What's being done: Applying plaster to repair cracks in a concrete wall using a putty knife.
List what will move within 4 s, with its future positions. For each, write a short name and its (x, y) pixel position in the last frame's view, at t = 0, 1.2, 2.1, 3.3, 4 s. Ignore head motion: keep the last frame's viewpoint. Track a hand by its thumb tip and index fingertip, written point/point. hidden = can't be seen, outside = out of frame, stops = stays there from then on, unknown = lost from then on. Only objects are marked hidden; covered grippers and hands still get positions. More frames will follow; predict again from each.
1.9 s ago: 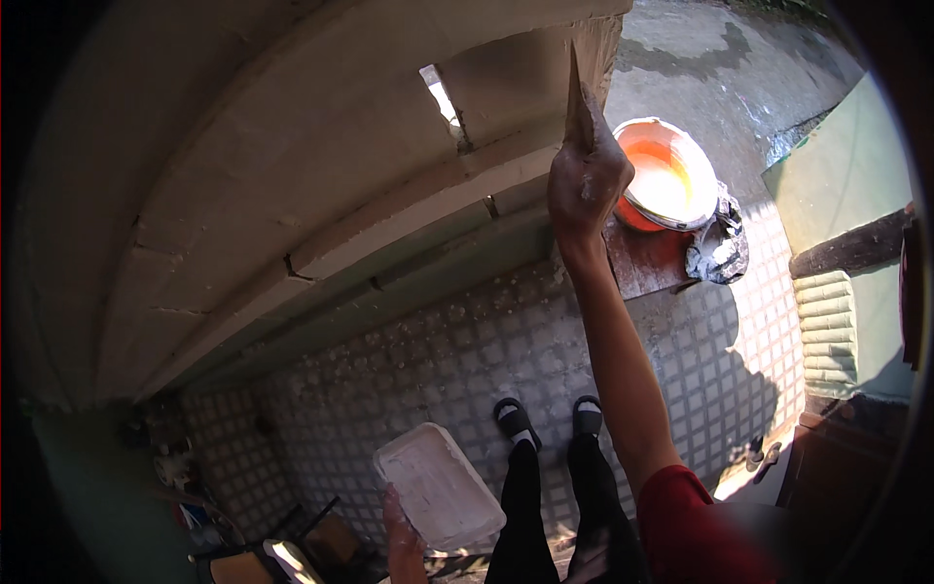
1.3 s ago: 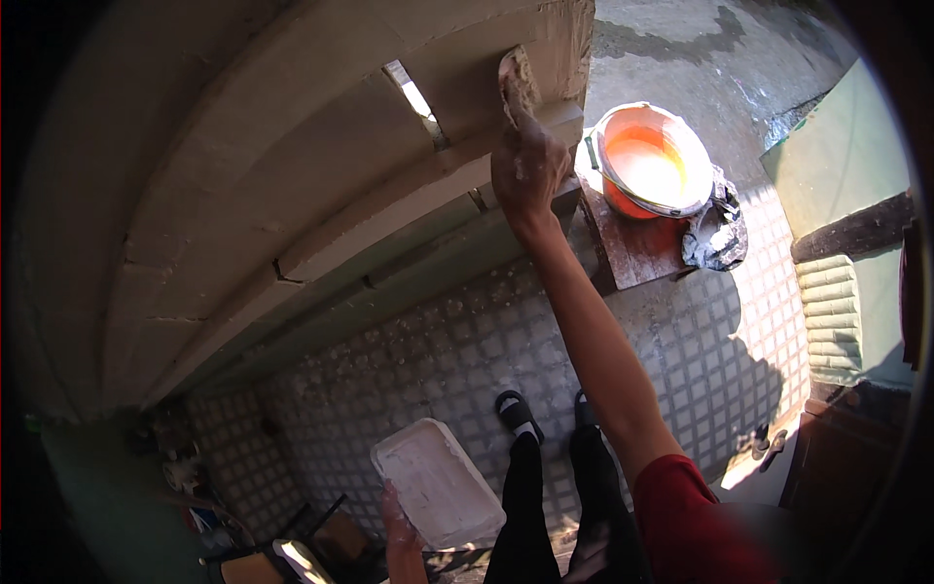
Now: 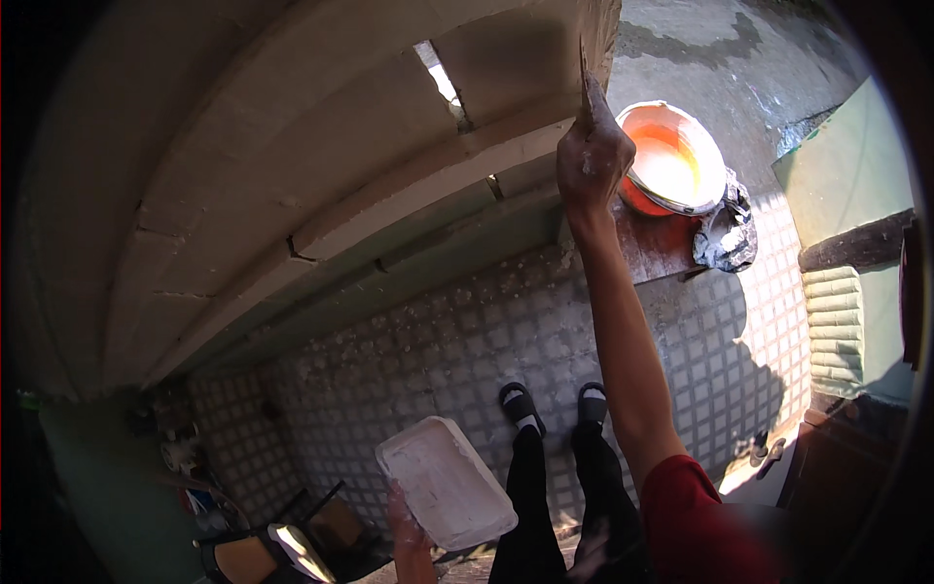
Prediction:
plaster-covered putty knife: (587, 76) (476, 82) (598, 411) (285, 555) (381, 569)
rectangular plastic plaster tray: (447, 483) (457, 486) (473, 484) (288, 524) (303, 484)
left hand: (385, 480)/(405, 468) (397, 487)/(419, 471) (402, 497)/(441, 464) (242, 502)/(275, 489) (243, 464)/(281, 441)
right hand: (565, 119)/(567, 76) (514, 136)/(496, 80) (636, 431)/(621, 359) (267, 549)/(221, 493) (368, 574)/(364, 522)

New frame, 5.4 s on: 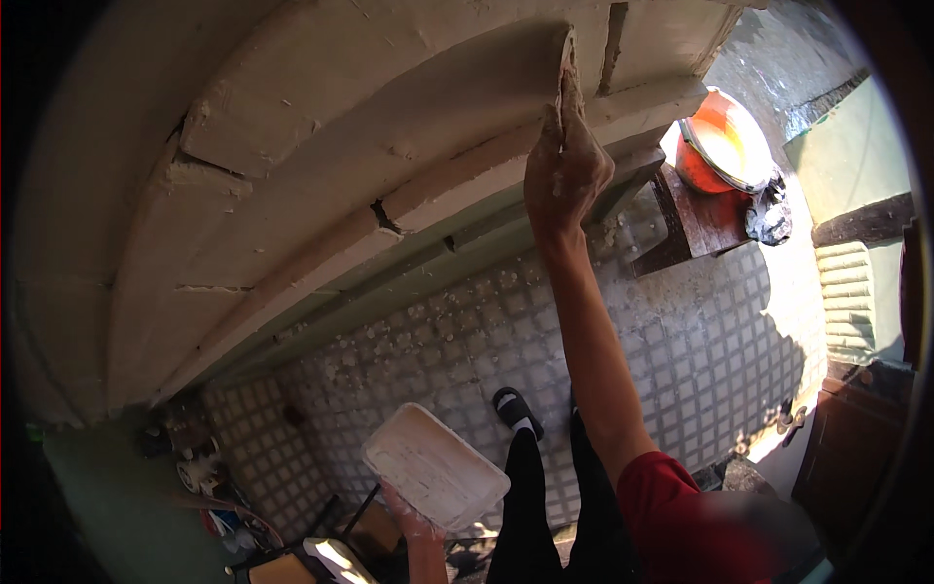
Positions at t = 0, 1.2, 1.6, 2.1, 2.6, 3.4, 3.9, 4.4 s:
plaster-covered putty knife: (568, 70) (553, 50) (611, 43) (589, 42) (555, 57) (540, 80) (464, 122) (478, 107)
rectangular plastic plaster tray: (435, 467) (452, 476) (457, 476) (462, 474) (470, 476) (463, 484) (460, 487) (457, 491)
left hand: (377, 479)/(398, 454) (393, 488)/(410, 459) (398, 484)/(415, 457) (405, 485)/(420, 456) (411, 488)/(428, 458) (407, 499)/(424, 467) unknown
right hand: (566, 125)/(567, 83) (541, 115)/(530, 80) (592, 103)/(586, 56) (571, 89)/(566, 47) (552, 115)/(534, 79) (558, 138)/(540, 91) (507, 159)/(492, 126) (516, 153)/(502, 112)

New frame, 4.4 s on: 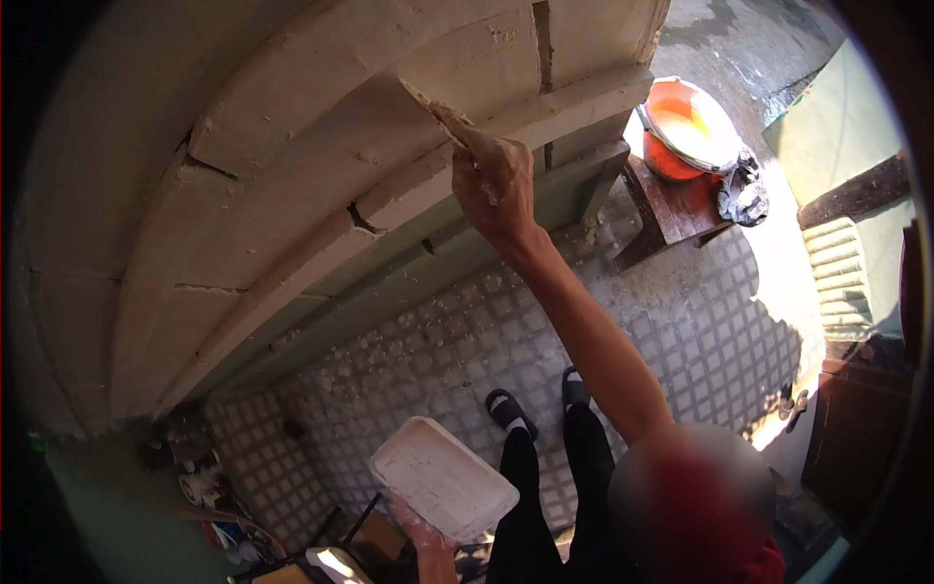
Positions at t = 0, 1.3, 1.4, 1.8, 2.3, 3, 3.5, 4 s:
plaster-covered putty knife: (435, 109) (453, 111) (434, 139) (411, 117) (403, 130) (514, 93) (476, 86) (434, 110)
right hand: (471, 147)/(456, 112) (467, 149)/(458, 129) (469, 157)/(458, 127) (448, 155)/(421, 114) (442, 162)/(419, 125) (524, 130)/(521, 96) (503, 134)/(489, 85) (473, 151)/(451, 107)

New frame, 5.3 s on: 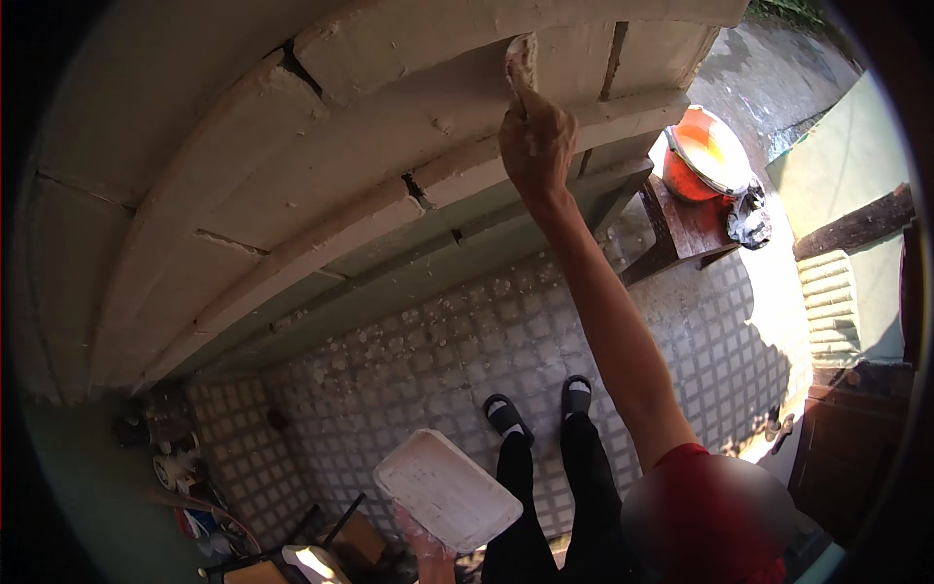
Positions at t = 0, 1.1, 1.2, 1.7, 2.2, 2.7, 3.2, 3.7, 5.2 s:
plaster-covered putty knife: (521, 69) (488, 73) (424, 122) (487, 260) (338, 559) (459, 567) (650, 560) (758, 340) (487, 291)
rectangular plastic plaster tray: (448, 489) (436, 486) (436, 483) (434, 471) (390, 502) (350, 509) (359, 513) (461, 486) (343, 419)
left hand: (389, 499)/(407, 475) (378, 491)/(398, 467) (376, 492)/(397, 466) (366, 476)/(396, 455) (306, 478)/(370, 454) (256, 480)/(320, 446) (233, 493)/(315, 433) (342, 484)/(398, 407) (273, 431)/(312, 405)
right hand: (514, 122)/(505, 84) (488, 119)/(473, 77) (457, 160)/(431, 123) (516, 288)/(496, 255) outside/(344, 582) outside (743, 534)/outside (826, 347)/(742, 231) (499, 283)/(482, 234)

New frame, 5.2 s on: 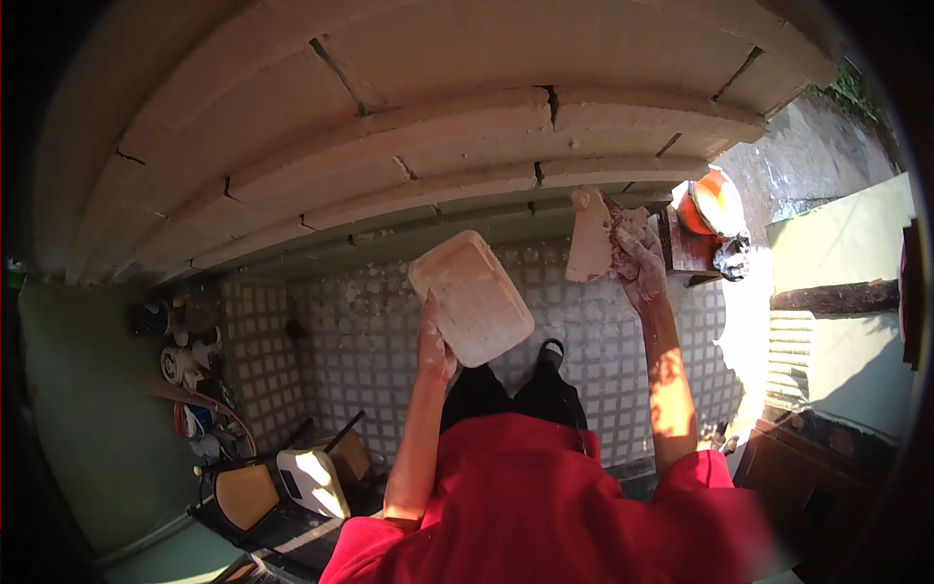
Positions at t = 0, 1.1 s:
plaster-covered putty knife: (603, 238) (549, 136)
rectangular plastic plaster tray: (471, 298) (429, 383)
left hand: (419, 298)/(439, 289) (400, 378)/(406, 369)
right hand: (613, 235)/(604, 215) (535, 160)/(544, 138)

